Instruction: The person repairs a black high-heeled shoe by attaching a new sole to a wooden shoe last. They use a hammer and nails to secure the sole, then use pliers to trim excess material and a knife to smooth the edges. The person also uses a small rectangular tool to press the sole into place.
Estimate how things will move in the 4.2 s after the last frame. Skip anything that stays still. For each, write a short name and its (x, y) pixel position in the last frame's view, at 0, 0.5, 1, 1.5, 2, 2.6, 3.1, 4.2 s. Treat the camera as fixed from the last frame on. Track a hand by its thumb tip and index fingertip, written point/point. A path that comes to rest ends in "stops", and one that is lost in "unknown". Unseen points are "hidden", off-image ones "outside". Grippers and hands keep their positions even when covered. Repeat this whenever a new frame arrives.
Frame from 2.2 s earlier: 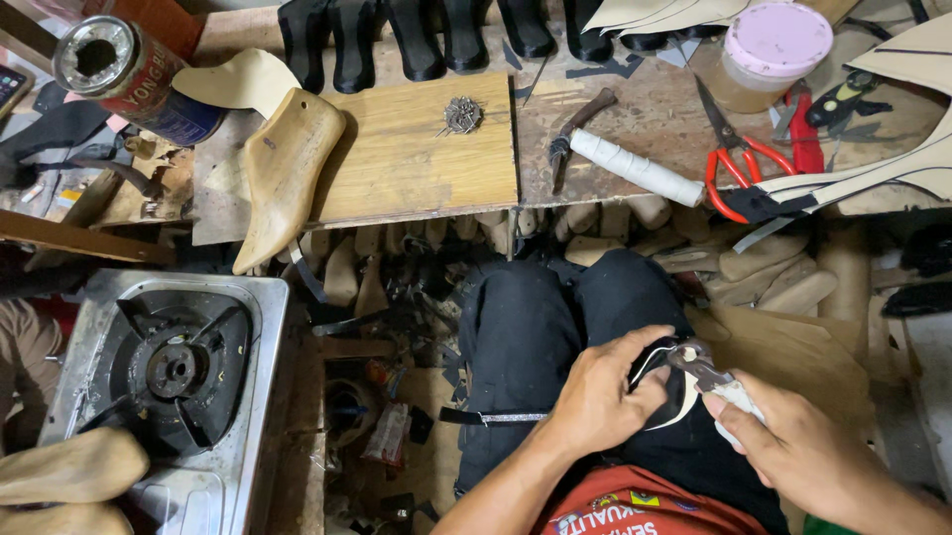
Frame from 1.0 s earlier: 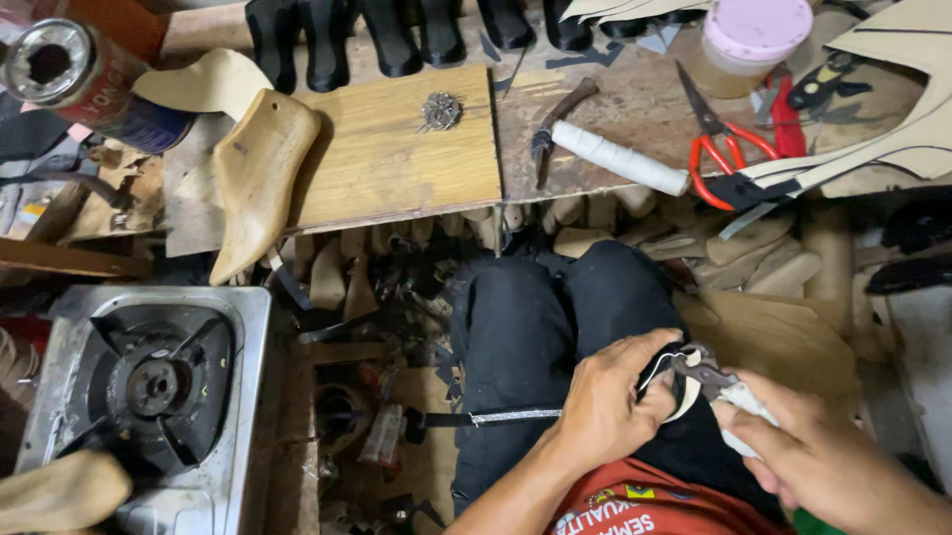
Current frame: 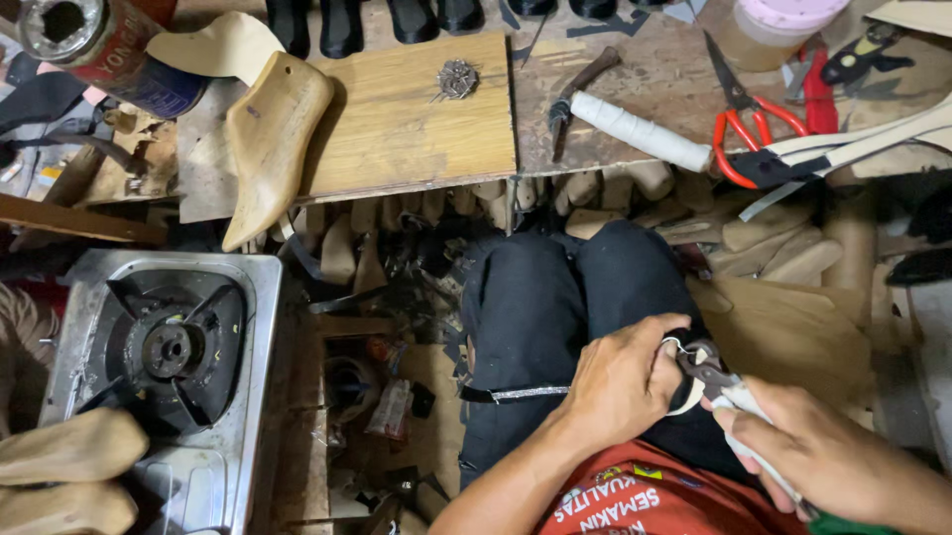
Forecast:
black shoe on a wooden last: (678, 383) (631, 374) (630, 373) (621, 362) (617, 352) (595, 341) (636, 331) (631, 400)
pincers with white-wrapped handles: (726, 392) (692, 376) (686, 371) (650, 343) (729, 392) (688, 446) (682, 454) hidden
left hand: (662, 357)/(681, 320) (651, 324)/(647, 320) (624, 330)/(626, 296) (610, 339)/(619, 290) (603, 341)/(604, 280) (575, 294)/(569, 244) (571, 310)/(558, 270) (573, 364)/(592, 354)
right hand: (722, 414)/(741, 431) (675, 388)/(707, 418) (682, 380)/(674, 389) (651, 359)/(669, 356) (707, 385)/(690, 372) (701, 418)/(698, 399) (698, 413)/(710, 375) (691, 369)/(685, 359)

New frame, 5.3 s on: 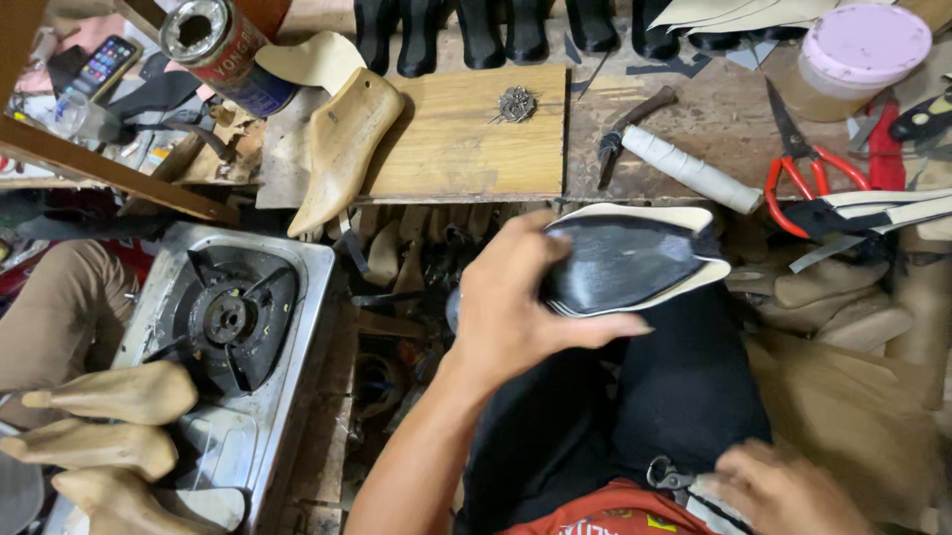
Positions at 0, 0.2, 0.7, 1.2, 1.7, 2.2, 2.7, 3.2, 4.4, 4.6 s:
black shoe on a wooden last: (602, 267) (629, 306) (621, 333) (600, 336) (596, 323) (623, 321) (620, 323) (626, 317) (636, 329) (634, 324)
pincers with white-wrapped handles: (699, 493) (690, 505) (705, 362) (720, 341) (720, 324) (717, 340) (752, 325) (701, 340) (682, 397) (669, 385)
left hand: (619, 335)/(560, 260) (660, 354)/(650, 300) (648, 361)/(663, 325) (649, 360)/(660, 342) (642, 342)/(649, 324) (650, 341)/(666, 318) (647, 354)/(661, 326) (656, 352)/(665, 319) (617, 366)/(636, 326) (642, 355)/(650, 309)
right hand: (709, 479)/(716, 448) (699, 532)/(703, 481) (716, 381)/(702, 367) (716, 359)/(717, 355) (707, 339)/(723, 351) (710, 354)/(719, 352) (738, 332)/(733, 334) (690, 351)/(688, 362) (678, 410)/(681, 374) (677, 409)/(683, 376)

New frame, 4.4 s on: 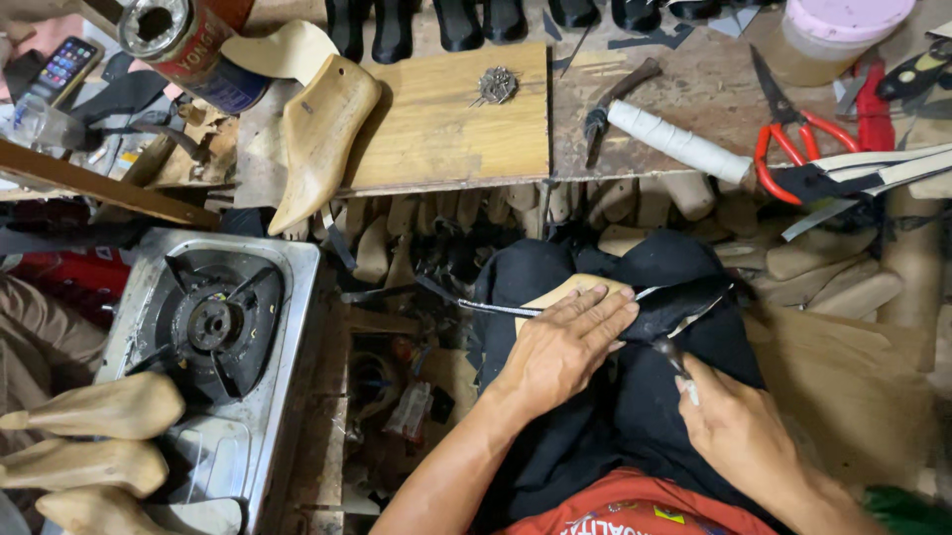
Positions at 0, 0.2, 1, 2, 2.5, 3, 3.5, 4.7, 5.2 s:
black shoe on a wooden last: (632, 308) (630, 303) (632, 304) (640, 304) (643, 306) (675, 255) (597, 296) (612, 297) (623, 286)
pincers with white-wrapped handles: (681, 374) (667, 363) (691, 356) (680, 334) (722, 329) (747, 350) (605, 385) (616, 380) (615, 384)
left hand: (615, 347)/(632, 305) (640, 334)/(645, 287) (636, 335)/(649, 282) (642, 312)/(652, 255) (644, 309)/(650, 260) (672, 253)/(653, 206) (548, 355)/(539, 309) (558, 363)/(565, 321) (589, 352)/(592, 312)
right hand: (678, 387)/(679, 351) (677, 386)/(681, 352) (681, 369)/(682, 358) (683, 341)/(679, 349) (690, 331)/(682, 351) (728, 354)/(706, 366) (600, 394)/(587, 398) (613, 392)/(612, 371) (613, 403)/(609, 373)

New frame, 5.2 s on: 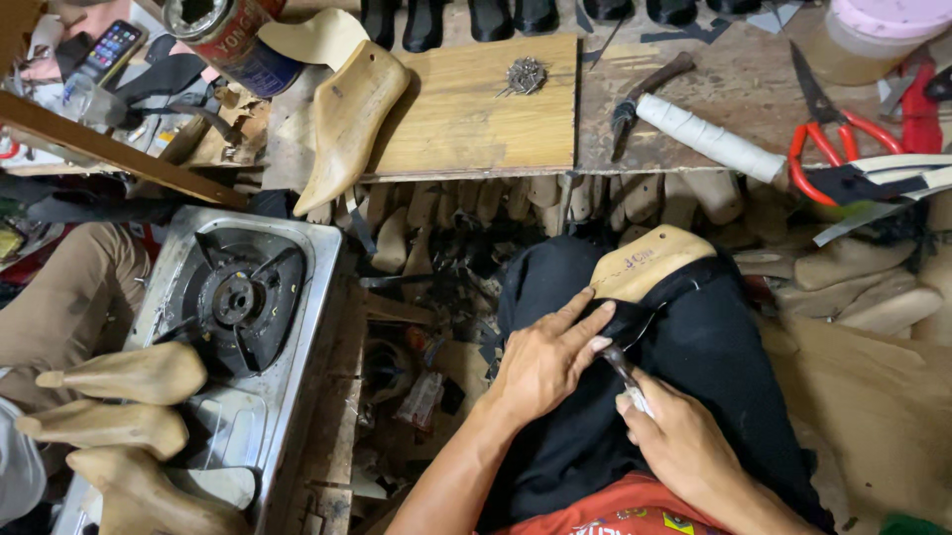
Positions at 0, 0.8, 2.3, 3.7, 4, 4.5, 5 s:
black shoe on a wooden last: (643, 282) (653, 293) (660, 292) (647, 289) (641, 291) (639, 291) (632, 351)
pincers with white-wrapped handles: (629, 383) (653, 387) (670, 383) (681, 367) (679, 352) (710, 346) (759, 315)
left hand: (605, 348)/(610, 308) (606, 364)/(616, 325) (619, 360)/(626, 308) (597, 332)/(606, 287) (595, 331)/(603, 289) (595, 329)/(601, 290) (574, 350)/(596, 322)
right hand: (626, 402)/(624, 371) (667, 402)/(641, 393) (668, 396)/(656, 401) (652, 362)/(658, 358) (661, 346)/(667, 352) (676, 339)/(680, 338) (749, 283)/(718, 302)

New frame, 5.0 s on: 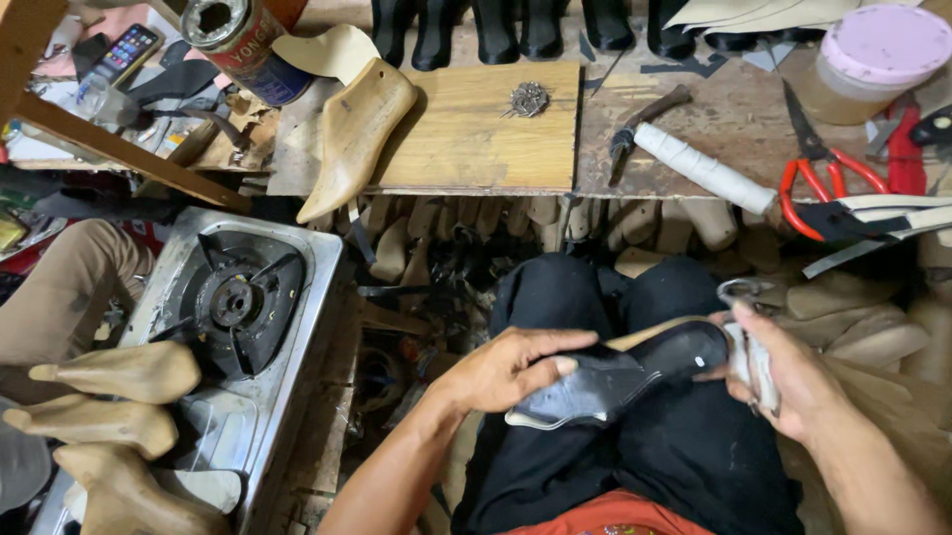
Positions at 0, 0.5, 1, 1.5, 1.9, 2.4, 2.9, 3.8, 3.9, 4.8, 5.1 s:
black shoe on a wooden last: (622, 372) (626, 318) (594, 335) (592, 350) (659, 380) (666, 393) (644, 378) (648, 372) (648, 371) (618, 335) (618, 335)
pincers with white-wrapped handles: (748, 342) (759, 376) (709, 442) (702, 391) (737, 412) (730, 407) (700, 208) (582, 67) (584, 72) (602, 110) (611, 83)
clump of small nails on a magnet: (528, 100) (528, 100) (528, 100) (528, 100) (528, 100) (528, 100) (528, 100) (542, 89) (543, 91) (553, 96) (559, 102)
left hand: (564, 368)/(588, 342) (519, 315)/(478, 253) (518, 308)/(535, 282) (592, 327)/(588, 288) (682, 395)/(651, 320) (679, 411)/(676, 338) (660, 377)/(655, 324) (662, 374)/(656, 326) (661, 373)/(654, 323) (544, 128)/(553, 93) (538, 113)/(548, 97)
right hand: (739, 311)/(708, 327) (692, 399)/(705, 342) (658, 424)/(690, 404) (687, 405)/(689, 404) (728, 435)/(710, 424) (721, 422)/(705, 404) (708, 226)/(694, 210) (623, 73)/(583, 54) (624, 74)/(592, 58) (642, 105)/(591, 94) (655, 92)/(615, 73)

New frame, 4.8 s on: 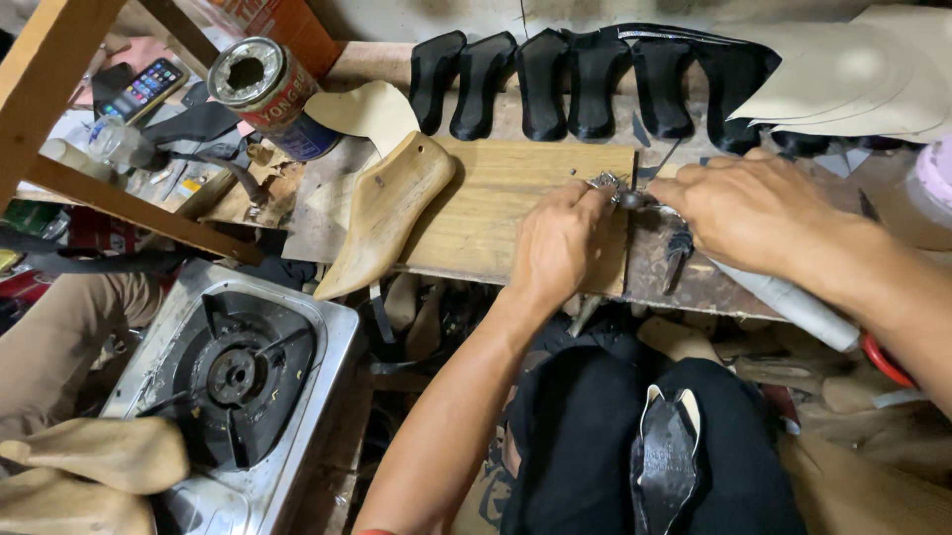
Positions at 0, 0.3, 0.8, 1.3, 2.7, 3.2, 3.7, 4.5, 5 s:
black shoe on a wooden last: (666, 468) (666, 468) (666, 468) (666, 478) outside outside outside outside outside
pincers with white-wrapped handles: (659, 207) (670, 178) (717, 207) (791, 366) outside (775, 525) (799, 533) outside outside
clump of small nails on a magnet: (607, 189) (610, 191) (580, 183) (550, 176) stops
left hand: (594, 221)/(609, 187) (587, 200)/(598, 184) (585, 213)/(594, 175) (679, 427)/(650, 350) (730, 514)/(719, 442) outside/(733, 457) outside/(740, 454) (759, 519)/(752, 454) (761, 523)/(755, 460)
right hand: (708, 210)/(647, 187) (722, 196)/(674, 167) (755, 230)/(715, 185) (791, 374)/(753, 347) outside/(768, 512) outside/(798, 499) outside/(787, 502) outside/(793, 494) outside/(803, 497)

